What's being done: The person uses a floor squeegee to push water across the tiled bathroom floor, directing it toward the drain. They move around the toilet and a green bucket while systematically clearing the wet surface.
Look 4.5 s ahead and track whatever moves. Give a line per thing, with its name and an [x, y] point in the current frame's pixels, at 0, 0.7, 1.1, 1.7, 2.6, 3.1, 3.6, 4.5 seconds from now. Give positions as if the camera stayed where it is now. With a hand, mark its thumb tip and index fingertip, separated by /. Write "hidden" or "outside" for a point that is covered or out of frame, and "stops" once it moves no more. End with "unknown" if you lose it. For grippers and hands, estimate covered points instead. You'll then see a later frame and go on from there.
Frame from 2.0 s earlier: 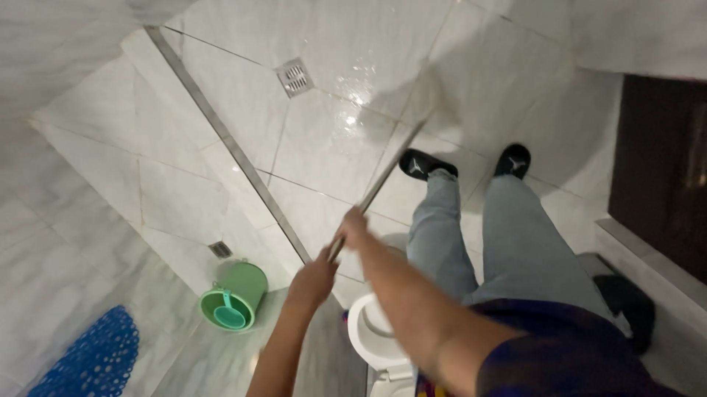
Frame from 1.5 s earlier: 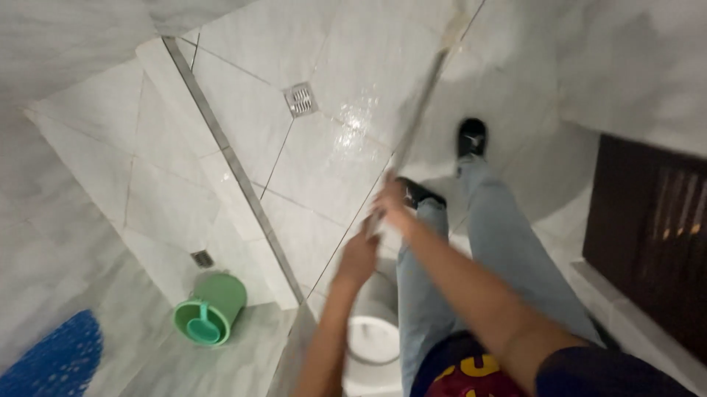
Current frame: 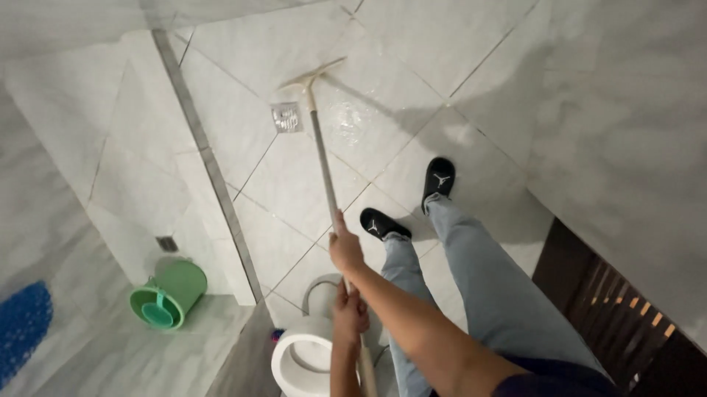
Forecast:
long-handled floor squeegee: [329, 190] [393, 191] [376, 153] [329, 166] [376, 189] [317, 237] [346, 247] [383, 257]
left hand: [353, 286]/[345, 273] [409, 275]/[398, 263] [392, 232]/[383, 221] [350, 237]/[346, 226] [356, 273]/[355, 256] [309, 340]/[309, 321] [311, 342]/[314, 326] [366, 295]/[384, 285]
right hand: [335, 231]/[340, 207] [393, 217]/[402, 197] [375, 176]/[384, 157] [334, 192]/[339, 170] [377, 215]/[389, 198] [321, 277]/[334, 258] [348, 271]/[365, 253] [380, 272]/[384, 247]

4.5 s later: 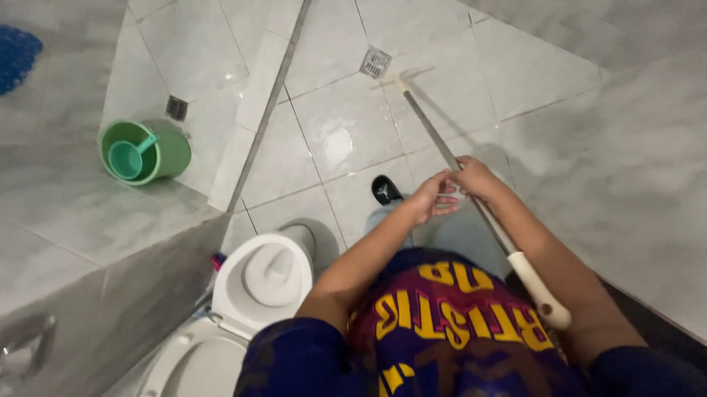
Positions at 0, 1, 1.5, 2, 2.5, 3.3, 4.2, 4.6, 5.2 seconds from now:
long-handled floor squeegee: [455, 168] [494, 226] [484, 221] [458, 229] [472, 275] [446, 240] [427, 205] [402, 173] [385, 149]
left hand: [450, 172]/[453, 182] [538, 275]/[495, 246] [511, 250]/[508, 241] [471, 246]/[465, 239] [487, 278]/[482, 274] [453, 241]/[438, 234] [435, 215]/[421, 208] [416, 189]/[402, 182] [398, 169]/[385, 162]
right hand: [449, 176]/[456, 164] [485, 219]/[485, 209] [477, 214]/[475, 213] [472, 264]/[475, 245] [509, 342]/[506, 311] [473, 307]/[476, 272] [443, 260]/[450, 230] [418, 226]/[426, 197] [384, 205]/[400, 183]

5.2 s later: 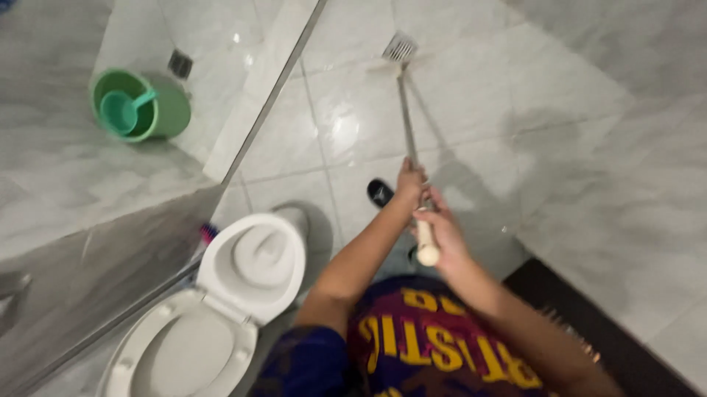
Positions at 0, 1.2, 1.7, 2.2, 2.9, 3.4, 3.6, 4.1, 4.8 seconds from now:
long-handled floor squeegee: [411, 149] [425, 165] [487, 169] [517, 132] [572, 109] [648, 96] [554, 94] [553, 161] [445, 207]
left hand: [417, 169]/[403, 160] [431, 192]/[416, 180] [512, 210]/[504, 200] [552, 198]/[562, 169] [552, 167]/[532, 138] [511, 168]/[493, 158] [513, 176]/[498, 166] [556, 199]/[530, 161] [460, 211]/[444, 201]
right hand: [412, 212]/[428, 188] [432, 229]/[443, 205] [533, 262]/[533, 253] [573, 193]/[568, 193] [673, 140]/[667, 137] outside [671, 122]/[668, 120] [624, 206]/[615, 201] [540, 228]/[524, 227]

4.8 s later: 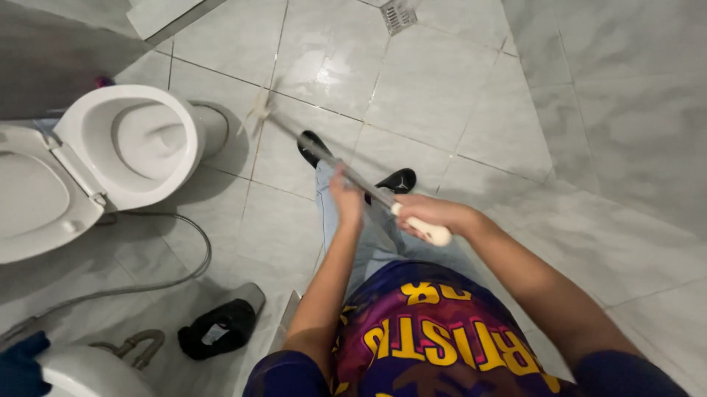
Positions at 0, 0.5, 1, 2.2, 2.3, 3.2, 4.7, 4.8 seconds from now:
long-handled floor squeegee: [337, 165] [366, 173] [380, 182] [345, 153] [336, 156] [281, 148] [364, 129] [351, 131]
left hand: [353, 180]/[345, 164] [394, 179]/[373, 178] [395, 178]/[396, 179] [370, 152]/[354, 145] [363, 155]/[349, 148] [307, 146]/[292, 152] [404, 147]/[383, 135] [377, 141]/[350, 135]
right hand: [399, 220]/[390, 215] [427, 211]/[419, 207] [435, 234]/[429, 220] [403, 225]/[395, 192] [390, 220]/[383, 188] [286, 146]/[287, 144] [391, 148]/[391, 154] [373, 153]/[373, 159]

